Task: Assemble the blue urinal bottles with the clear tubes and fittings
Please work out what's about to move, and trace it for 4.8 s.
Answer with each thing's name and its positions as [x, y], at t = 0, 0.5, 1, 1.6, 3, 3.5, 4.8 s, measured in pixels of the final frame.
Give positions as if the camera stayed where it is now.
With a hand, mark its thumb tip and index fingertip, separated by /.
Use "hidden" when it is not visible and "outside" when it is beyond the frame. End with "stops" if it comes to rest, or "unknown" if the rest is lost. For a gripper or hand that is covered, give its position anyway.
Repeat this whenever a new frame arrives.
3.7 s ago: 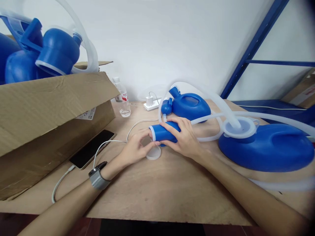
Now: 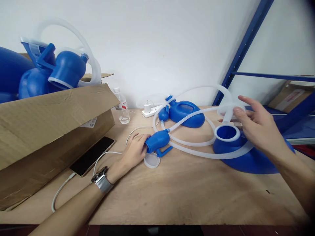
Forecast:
small blue urinal receiver with handle: [158, 141] [158, 142] [99, 150] stops
large blue urinal bottle: [249, 156] [249, 156] [236, 151] [238, 148] [237, 150] stops
clear tube with cap fitting: [217, 156] [217, 161] [203, 158] [198, 169] [199, 179] [164, 185] [165, 187]
large white rim ring: [227, 133] [227, 133] [209, 125] [206, 127] [180, 120] [124, 175] [218, 134]
left hand: [143, 145]/[152, 138] [149, 148]/[159, 129] [212, 141]/[211, 119] [213, 138]/[209, 118] [180, 126]/[174, 128] [127, 191]/[132, 181] [221, 143]/[219, 146]
right hand: [230, 110]/[235, 97] [238, 111]/[239, 106] [221, 109]/[226, 106] [211, 110]/[210, 112] [208, 115]/[209, 108] [187, 117]/[186, 104] [221, 147]/[216, 134]

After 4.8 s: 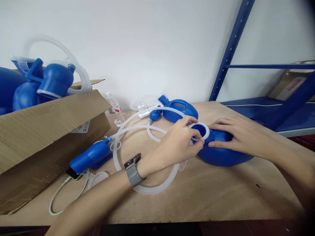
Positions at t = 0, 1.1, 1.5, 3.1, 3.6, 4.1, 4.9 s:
large blue urinal bottle: [224, 147] [220, 148] [223, 149] [214, 145] [215, 144] [222, 142] [222, 142]
large white rim ring: [199, 131] [201, 135] [200, 135] [191, 128] stops
left hand: [203, 140]/[202, 143] [200, 143]/[201, 131] [198, 143]/[208, 130] [113, 146]/[115, 153] [122, 144]/[125, 150] unknown
right hand: [207, 144]/[205, 131] [206, 143]/[203, 128] [205, 142]/[205, 127] [197, 137]/[201, 126] [203, 133]/[204, 123] [156, 148]/[151, 139] [153, 151]/[152, 147]

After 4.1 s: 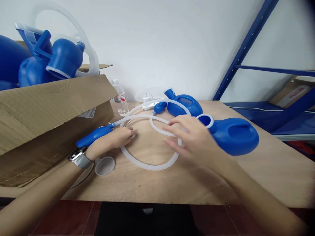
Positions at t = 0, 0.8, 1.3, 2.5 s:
small blue urinal receiver with handle: [95, 136] [102, 136] [113, 130] [161, 130]
small white rim ring: hidden [81, 120] [97, 115] [155, 125]
right hand: [167, 138]/[161, 129] [158, 142]/[156, 138] [159, 137]/[154, 123] [160, 130]/[152, 122]

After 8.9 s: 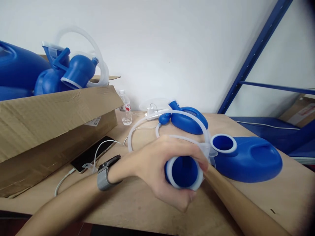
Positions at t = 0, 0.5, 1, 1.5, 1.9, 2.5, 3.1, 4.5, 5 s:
small blue urinal receiver with handle: [181, 170] [185, 154] [169, 150] [144, 153] [143, 144] [145, 143] [143, 144] [147, 145] [142, 140]
clear tube with cap fitting: [170, 187] [177, 190] [177, 189] [176, 188] [172, 188] [172, 187] [173, 187] [175, 185] [173, 192]
small white rim ring: [185, 172] [192, 153] [170, 152] [135, 161] hidden hidden hidden [128, 149] [128, 138]
left hand: [191, 192]/[204, 178] [190, 168]/[218, 147] [167, 155]/[177, 134] [146, 163]/[147, 151] [134, 146]/[144, 142] [135, 147]/[144, 136] [140, 150]/[143, 136] [144, 145]/[142, 144] [140, 137]/[136, 134]

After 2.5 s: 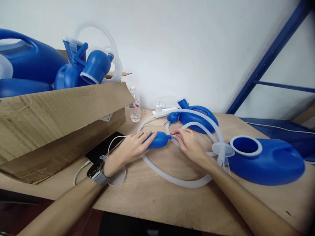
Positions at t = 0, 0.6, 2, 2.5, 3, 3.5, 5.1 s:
large blue urinal bottle: [267, 161] [267, 161] [267, 161] [267, 161] [282, 168] [253, 160] [247, 162]
small white rim ring: hidden hidden [143, 145] [141, 134] [141, 134] [142, 132] hidden
large white rim ring: [246, 146] [246, 146] [246, 146] [246, 146] [294, 167] [233, 148] [218, 144]
left hand: [147, 143]/[156, 133] [152, 147]/[155, 134] [159, 142]/[155, 140] [154, 133]/[147, 130] [154, 133]/[147, 129] [154, 134]/[143, 126] unknown
right hand: [174, 135]/[171, 135] [170, 140]/[165, 131] [170, 142]/[173, 145] [180, 147]/[173, 139] [277, 181]/[288, 149] [228, 157]/[234, 140] [244, 138]/[246, 146]

